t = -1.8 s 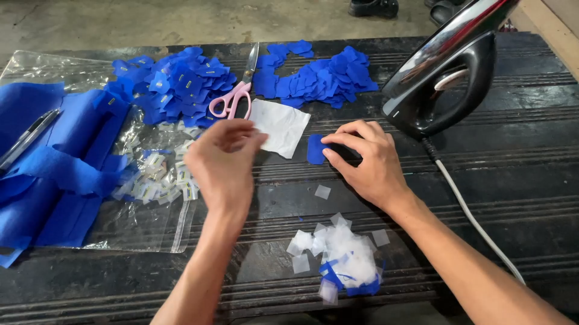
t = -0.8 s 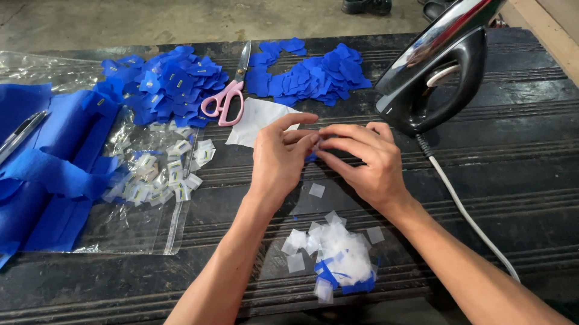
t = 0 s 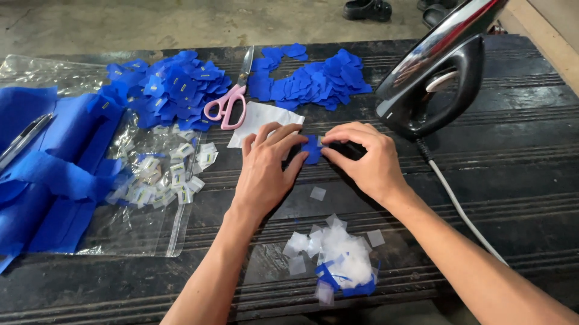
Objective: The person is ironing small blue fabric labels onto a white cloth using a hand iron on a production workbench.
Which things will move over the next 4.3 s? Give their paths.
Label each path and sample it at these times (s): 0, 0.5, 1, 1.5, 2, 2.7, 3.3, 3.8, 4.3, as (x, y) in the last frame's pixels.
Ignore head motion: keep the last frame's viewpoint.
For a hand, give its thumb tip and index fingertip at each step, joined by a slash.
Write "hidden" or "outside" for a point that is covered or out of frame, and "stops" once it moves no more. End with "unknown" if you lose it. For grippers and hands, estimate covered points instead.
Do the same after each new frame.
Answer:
clear printed transfer label film: (321, 141) (311, 149) stops
right hand: (322, 150)/(322, 141) (314, 155)/(312, 146) (312, 156)/(311, 139) (310, 157)/(311, 140) (310, 157)/(310, 139) (309, 158)/(310, 137) stops

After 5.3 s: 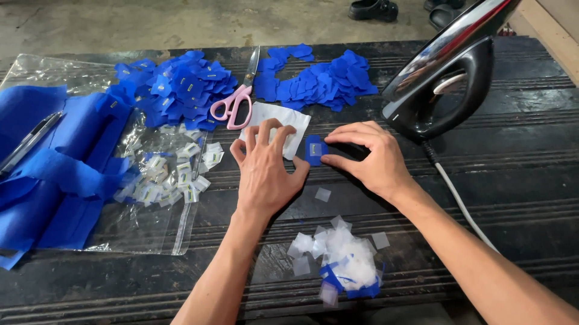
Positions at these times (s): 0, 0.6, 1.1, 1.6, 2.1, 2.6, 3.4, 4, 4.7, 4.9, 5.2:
white pressing cloth: (276, 128) (275, 123) (313, 138) (316, 149) (317, 154) stops
black and chrome electric iron: (447, 74) (447, 74) (447, 74) (447, 74) (447, 74) (447, 74) (447, 74) (404, 78) (394, 152) (393, 153) (387, 152)
left hand: (293, 163)/(292, 136) (276, 140)/(278, 134) (307, 146)/(305, 140) (292, 147)/(290, 143) (292, 147)/(288, 144) (316, 157)/(308, 138) (319, 164)/(304, 144) (320, 166)/(305, 144) (324, 172)/(304, 140) stops
right hand: (322, 157)/(325, 141) (345, 133)/(329, 120) (346, 127)/(330, 121) (353, 127)/(340, 126) (335, 160)/(336, 145) (332, 161)/(336, 144) (449, 92)/(489, 104) (421, 60)/(441, 70) (381, 139)/(409, 125) (378, 149)/(404, 118) (371, 148)/(396, 117)

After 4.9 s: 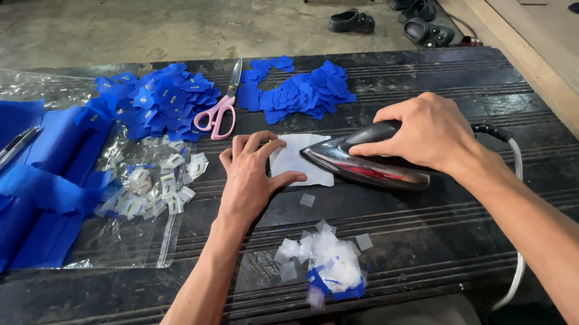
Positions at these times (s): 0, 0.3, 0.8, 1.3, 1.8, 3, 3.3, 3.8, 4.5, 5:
white pressing cloth: (301, 160) (301, 160) (301, 160) (300, 160) (300, 160) (301, 160) (301, 159) (313, 169) (306, 166) (305, 163)
black and chrome electric iron: (371, 156) (366, 156) (366, 158) (364, 155) (361, 158) (420, 72) (416, 78) stops
left hand: (306, 178)/(286, 146) (306, 178)/(286, 147) (306, 178)/(286, 147) (306, 179)/(286, 147) (306, 181)/(286, 148) (307, 178)/(288, 148) (306, 178)/(287, 149) (319, 199)/(301, 155) (310, 186)/(300, 153) (313, 192)/(305, 170)
right hand: (356, 153)/(380, 122) (350, 152)/(372, 122) (352, 157)/(372, 125) (350, 151)/(370, 127) (348, 153)/(367, 130) (441, 65)/(441, 78) (436, 75)/(435, 89) (435, 87)/(458, 102) (325, 157)/(331, 147) (323, 154)/(327, 154)

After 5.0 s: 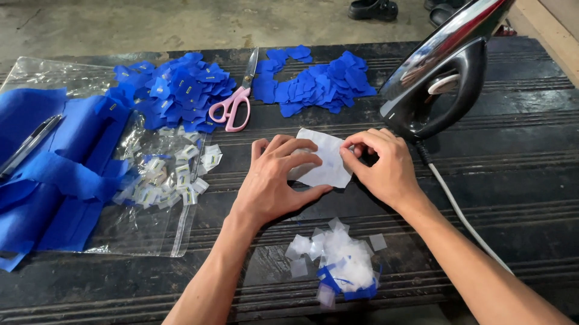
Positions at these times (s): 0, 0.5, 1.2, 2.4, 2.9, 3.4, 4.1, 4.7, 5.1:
small blue fabric piece: hidden hidden (316, 162) (320, 160) (318, 158) (321, 151) (322, 152) (321, 152) (316, 156)
white pressing cloth: (320, 159) (321, 155) (316, 144) (315, 144) (312, 139) (289, 140) (274, 136) (268, 134) (263, 132)
left hand: (327, 190)/(320, 167) (323, 184)/(321, 185) (306, 150)/(304, 146) (301, 147)/(298, 146) (298, 144)/(296, 140) (292, 135)/(278, 139) (281, 137)/(268, 141) (273, 138)/(259, 147) (315, 164)/(312, 144)
right hand: (339, 150)/(343, 150) (343, 147)/(345, 148) (336, 154)/(337, 150) (334, 159)/(329, 157) (336, 160)/(330, 159) (333, 159)/(332, 159) (334, 157)/(335, 159) (334, 158)/(333, 159) (328, 161)/(329, 160)

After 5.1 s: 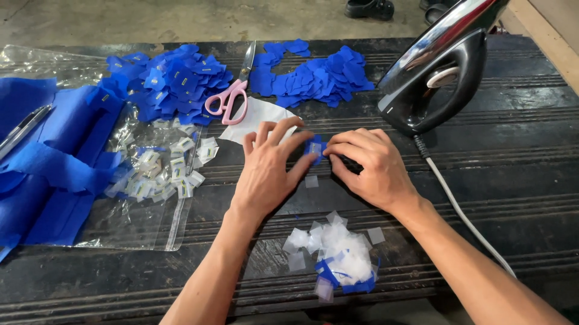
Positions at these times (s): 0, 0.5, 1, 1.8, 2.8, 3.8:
small blue fabric piece: (315, 149) (311, 150) (310, 148) (312, 148) (301, 129) (304, 132)
clear printed transfer label film: (316, 149) (312, 149) (311, 147) (321, 139) (322, 210) hidden
left hand: (314, 157)/(311, 137) (312, 160)/(306, 143) (308, 161)/(305, 143) (308, 161)/(304, 144) (294, 145)/(287, 114) (298, 146)/(293, 134)
right hand: (327, 154)/(328, 153) (317, 150)/(318, 141) (316, 153)/(319, 146) (328, 135)/(326, 136) (323, 207)/(328, 205) (331, 153)/(329, 158)

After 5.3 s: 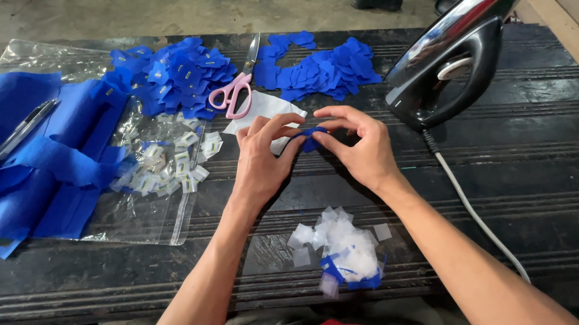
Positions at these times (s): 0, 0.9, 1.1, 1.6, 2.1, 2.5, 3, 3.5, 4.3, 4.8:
small blue fabric piece: (311, 138) (306, 140) (308, 141) (305, 141) (306, 139) (234, 91) hidden hidden hidden hidden
small blue fabric piece: (292, 95) (292, 95) (292, 95) (292, 95) (292, 95) (292, 95) (292, 95) (292, 95) (292, 102) (312, 115)
left hand: (306, 140)/(304, 121) (308, 142)/(302, 117) (307, 140)/(303, 118) (305, 139)/(298, 114) (300, 132)/(296, 116) (222, 91)/(222, 86) (177, 71)/(162, 68) (294, 123)/(295, 113) (287, 122)/(286, 128) (288, 124)/(288, 127)
right hand: (314, 136)/(314, 113) (313, 135)/(312, 117) (310, 138)/(312, 117) (310, 134)/(310, 116) (315, 129)/(311, 116) (322, 122)/(316, 116) (322, 126)/(315, 122) (328, 124)/(320, 118) (301, 113)/(297, 108) (314, 127)/(315, 120)

